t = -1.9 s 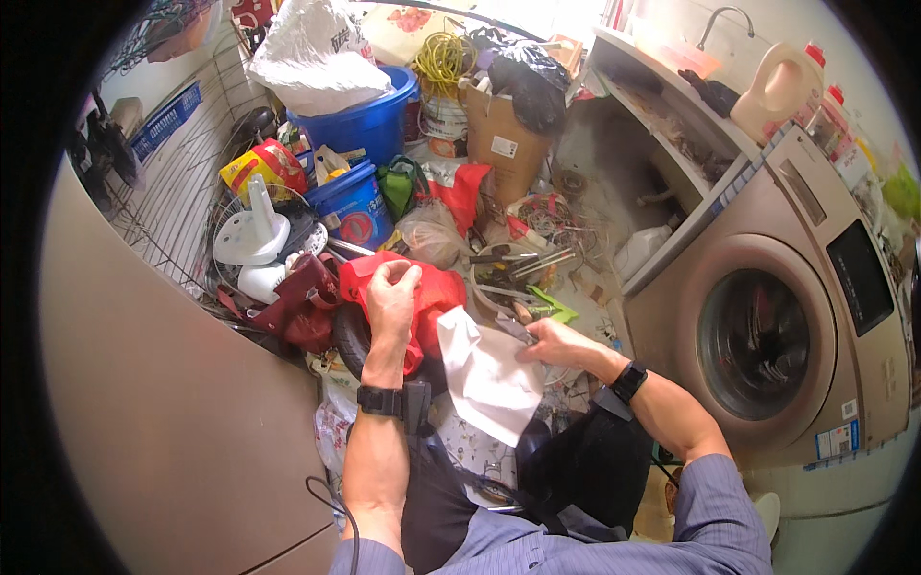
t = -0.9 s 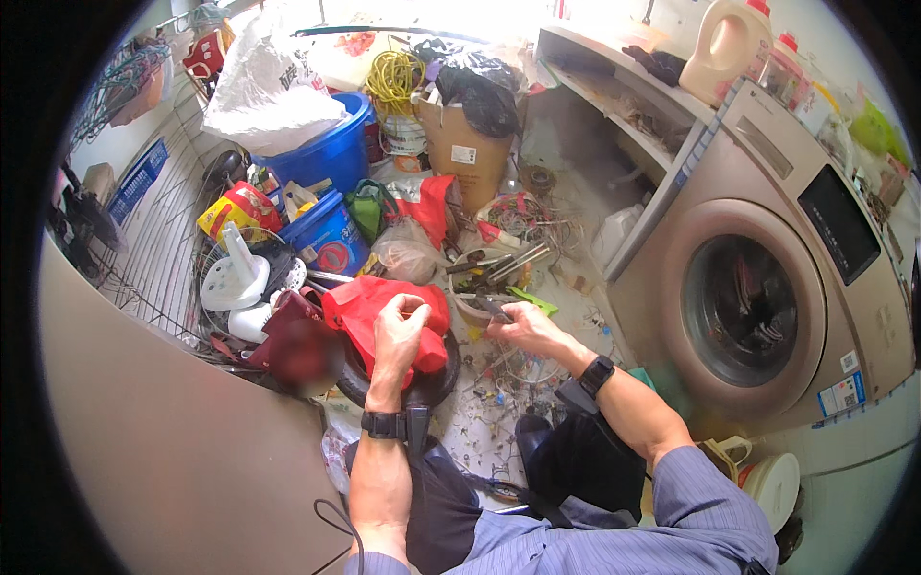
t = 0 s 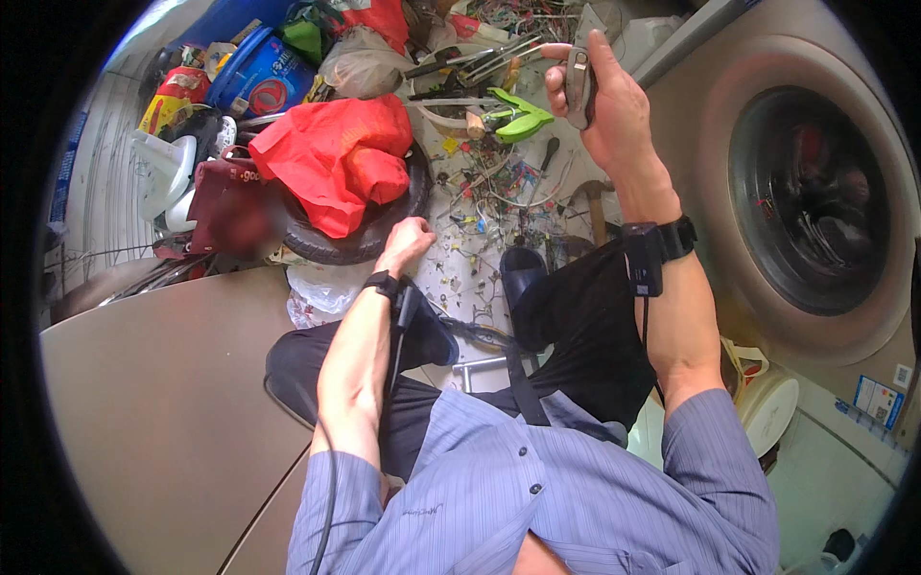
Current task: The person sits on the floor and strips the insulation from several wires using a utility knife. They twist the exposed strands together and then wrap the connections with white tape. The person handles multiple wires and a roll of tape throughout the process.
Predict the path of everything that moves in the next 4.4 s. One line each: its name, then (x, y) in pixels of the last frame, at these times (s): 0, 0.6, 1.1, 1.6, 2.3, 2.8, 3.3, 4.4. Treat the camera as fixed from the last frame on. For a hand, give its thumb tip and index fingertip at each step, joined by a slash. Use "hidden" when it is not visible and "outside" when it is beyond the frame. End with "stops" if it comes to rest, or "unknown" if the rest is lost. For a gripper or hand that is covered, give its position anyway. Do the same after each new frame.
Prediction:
metal utility knife: (578, 79) (630, 73) (667, 82) (701, 93) (590, 105) (589, 98) (558, 95) (462, 116)
white cable with coloured wires: (535, 200) (535, 200) (539, 192) (547, 184) (624, 181) (565, 150) (492, 132) (405, 245)
left hand: (433, 236)/(426, 233) (485, 219)/(475, 217) (491, 204)/(489, 201) (510, 198)/(508, 197) (459, 75)/(463, 84) (405, 158)/(428, 128) (396, 198)/(412, 181) (342, 143)/(389, 143)
right hand: (598, 41)/(548, 54) (616, 61)/(589, 70) (659, 70)/(633, 70) (679, 74)/(669, 74) (559, 146)/(556, 144) (562, 130)/(565, 131) (540, 126)/(545, 128) (434, 158)/(437, 164)

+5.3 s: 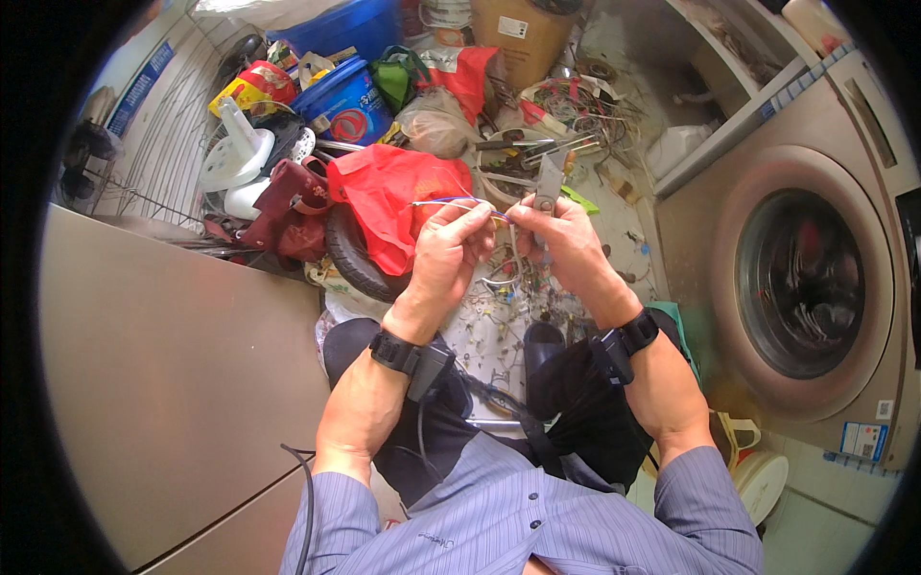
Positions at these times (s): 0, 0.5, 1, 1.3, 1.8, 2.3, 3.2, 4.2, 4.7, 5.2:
metal utility knife: (547, 193) (557, 184) (516, 197) (552, 180) (567, 179) (569, 165) (580, 174) (542, 180) (561, 174) (560, 172)
white cable with coloured wires: (515, 256) (521, 250) (503, 272) (502, 262) (512, 249) (514, 256) (515, 259) (510, 244) (533, 252) (532, 252)
left hand: (478, 206)/(486, 209) (480, 206)/(487, 209) (506, 222)/(508, 228) (482, 210)/(492, 213) (467, 199)/(479, 199) (448, 189)/(457, 204) (427, 196)/(446, 201) (506, 232)/(518, 247) (523, 251)/(526, 271) (525, 256)/(528, 275)
right hand: (517, 210)/(513, 220) (521, 194)/(518, 194) (503, 209)/(511, 207) (518, 191)/(516, 200) (541, 170)/(533, 178) (536, 167)/(552, 185) (550, 173)/(566, 192) (517, 196)/(510, 205) (527, 177)/(527, 192) (528, 174)/(531, 190)

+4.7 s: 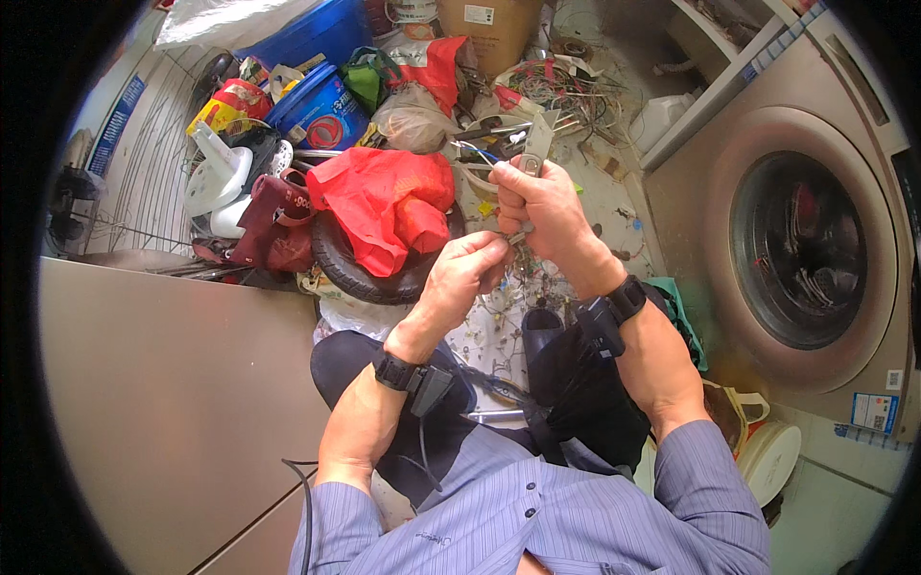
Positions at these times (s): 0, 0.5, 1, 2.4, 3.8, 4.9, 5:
metal utility knife: (532, 158) (533, 157) (594, 144) (517, 235) (511, 212) (560, 187) (561, 190)
white cable with coloured wires: (512, 241) (511, 242) (519, 251) (370, 233) (403, 211) (511, 201) (510, 204)
left hand: (503, 241)/(508, 262) (505, 246)/(511, 265) (494, 284)/(497, 303) (303, 191)/(314, 197) (357, 183)/(377, 175) (527, 294)/(539, 266) (482, 234)/(499, 208)
right hand: (498, 165)/(500, 180) (500, 162)/(504, 178) (607, 112)/(604, 121) (506, 276)/(482, 267) (486, 245)/(482, 247) (525, 208)/(522, 215) (527, 209)/(522, 215)

